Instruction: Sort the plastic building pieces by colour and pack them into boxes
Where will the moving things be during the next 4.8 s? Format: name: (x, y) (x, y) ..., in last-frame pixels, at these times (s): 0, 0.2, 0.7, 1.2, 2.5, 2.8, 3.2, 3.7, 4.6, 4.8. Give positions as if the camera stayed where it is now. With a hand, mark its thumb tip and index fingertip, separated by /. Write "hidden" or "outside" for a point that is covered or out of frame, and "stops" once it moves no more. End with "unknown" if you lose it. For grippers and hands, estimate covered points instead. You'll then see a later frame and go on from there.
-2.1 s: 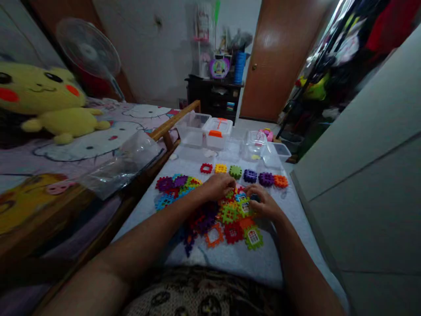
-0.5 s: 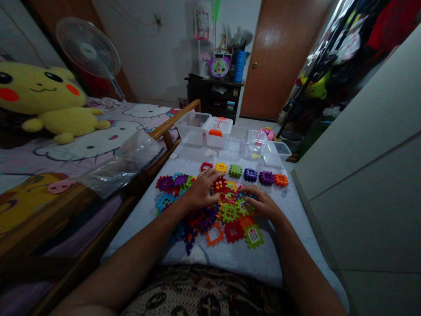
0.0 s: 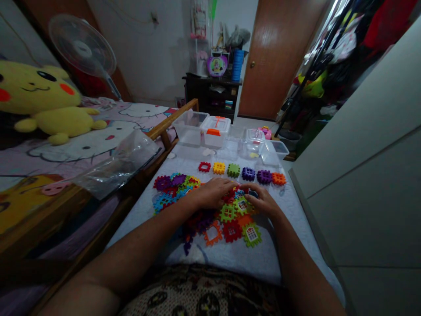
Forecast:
left hand: (223, 201)/(241, 187) (224, 199)/(242, 187) (224, 200)/(244, 189) (226, 198)/(244, 189) (200, 170)/(212, 152) (201, 171)/(215, 156) (200, 172)/(211, 159) (201, 171)/(208, 168) (196, 178)/(204, 168) (196, 198)/(204, 181)

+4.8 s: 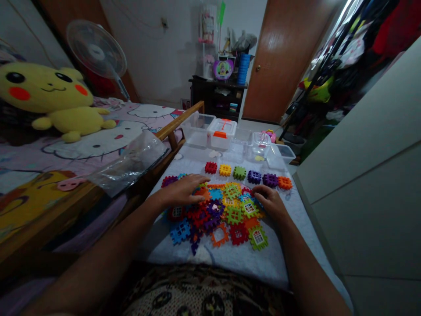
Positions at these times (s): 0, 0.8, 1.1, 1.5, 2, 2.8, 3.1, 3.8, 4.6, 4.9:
green lattice building tile: (232, 190) (237, 189) (236, 190) (236, 189) (238, 191) (242, 197) (219, 177) (210, 172) (236, 173) (243, 169)
green tile with white window: (249, 208) (249, 208) (249, 208) (247, 197) hidden hidden (228, 201) stops
left hand: (203, 198)/(211, 182) (237, 196)/(233, 188) (236, 197)/(234, 186) (234, 195)/(236, 180) (237, 200)/(241, 184) (241, 206)/(242, 191) (219, 186)/(226, 172) (208, 181)/(215, 167) (234, 183)/(239, 171) (241, 175)/(245, 164)
right hand: (255, 195)/(252, 193) (253, 200)/(249, 193) (250, 221)/(244, 199) (247, 207)/(246, 189) (251, 194)/(250, 184) (257, 192)/(256, 185) stops

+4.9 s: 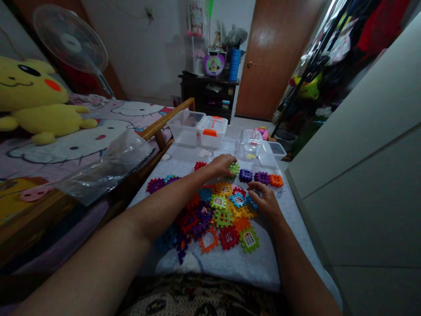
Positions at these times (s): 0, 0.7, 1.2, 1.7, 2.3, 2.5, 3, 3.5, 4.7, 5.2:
green tile with white window: (219, 202) (219, 202) (220, 199) (194, 171) (190, 166) (189, 167) (184, 167) stops
solid purple building tile: (173, 183) (173, 183) (173, 183) (173, 183) (173, 183) (173, 183) (173, 183) (173, 183) (166, 186) (164, 186)
left hand: (232, 175)/(236, 163) (228, 179)/(233, 169) (218, 208)/(226, 194) (194, 180)/(198, 167) (186, 172)/(191, 163) (184, 172)/(190, 164) (169, 174)/(173, 166) (169, 180)/(173, 176) (164, 177)/(171, 176) (168, 191)/(169, 179)

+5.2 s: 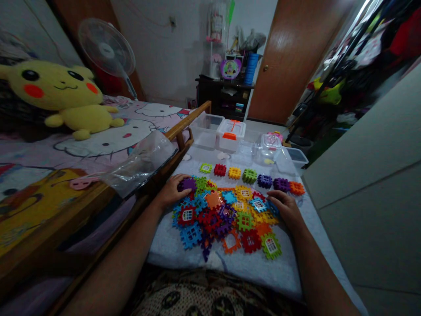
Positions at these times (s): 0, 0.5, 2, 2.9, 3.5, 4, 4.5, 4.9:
solid purple building tile: (188, 185) (192, 187) hidden (196, 192) (219, 192) (237, 203) stops
left hand: (192, 190)/(192, 178) (193, 184)/(194, 180) (208, 185)/(224, 176) (198, 196)/(201, 189) (218, 191)/(225, 191) (234, 208)/(241, 200) (198, 173)/(196, 170) (202, 176)/(200, 173)
right hand: (269, 198)/(268, 195) (269, 199)/(267, 196) (269, 200)/(266, 197) (234, 206)/(233, 202) (241, 206)/(239, 196) (253, 202)/(250, 192) (236, 210)/(236, 194) (233, 209)/(234, 195)

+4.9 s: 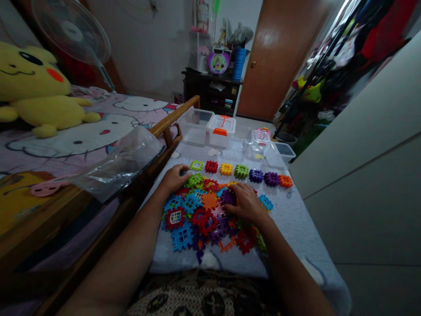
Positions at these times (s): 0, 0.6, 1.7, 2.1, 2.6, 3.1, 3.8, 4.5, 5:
solid purple building tile: (229, 198) (267, 176) (273, 177) stops
solid light blue building tile: (225, 194) (225, 194) (225, 194) (224, 194) (230, 189) (249, 243) (249, 246) (242, 217) (232, 194)
right hand: (225, 206)/(227, 191) (263, 183)/(262, 170) (254, 191)/(250, 180) (230, 199)/(222, 196) (238, 194)/(233, 194) (240, 200)/(239, 199) (257, 241)/(254, 237) (248, 208)/(246, 210) (242, 202)/(238, 204)

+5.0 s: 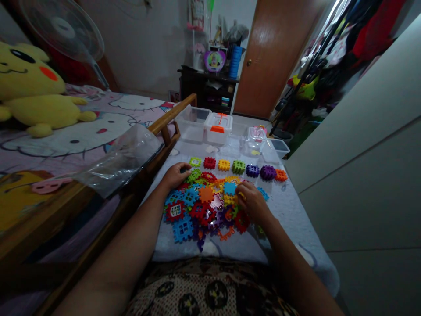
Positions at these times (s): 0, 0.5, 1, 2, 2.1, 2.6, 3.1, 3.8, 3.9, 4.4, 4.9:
light blue lattice building tile: (262, 194) (263, 193) (266, 191) (240, 186) (233, 186) (229, 186) (230, 186) (230, 183) (222, 176) (183, 158) (182, 161)
left hand: (193, 172)/(192, 170) (194, 172)/(191, 169) (194, 172)/(192, 169) (193, 172)/(191, 169) (193, 172)/(191, 169) (190, 167)/(188, 165) (218, 182)/(221, 172) (226, 191)/(231, 181) (218, 184)/(222, 174) (180, 165)/(185, 158) (179, 167)/(184, 160)
right hand: (239, 195)/(236, 196) (261, 197)/(261, 187) (272, 188)/(267, 185) (240, 192)/(239, 178) (231, 192)/(230, 179) (230, 194)/(228, 180) (231, 193)/(228, 176) (234, 192)/(232, 170) (241, 189)/(241, 168) (265, 190)/(263, 184) (265, 189)/(263, 184)

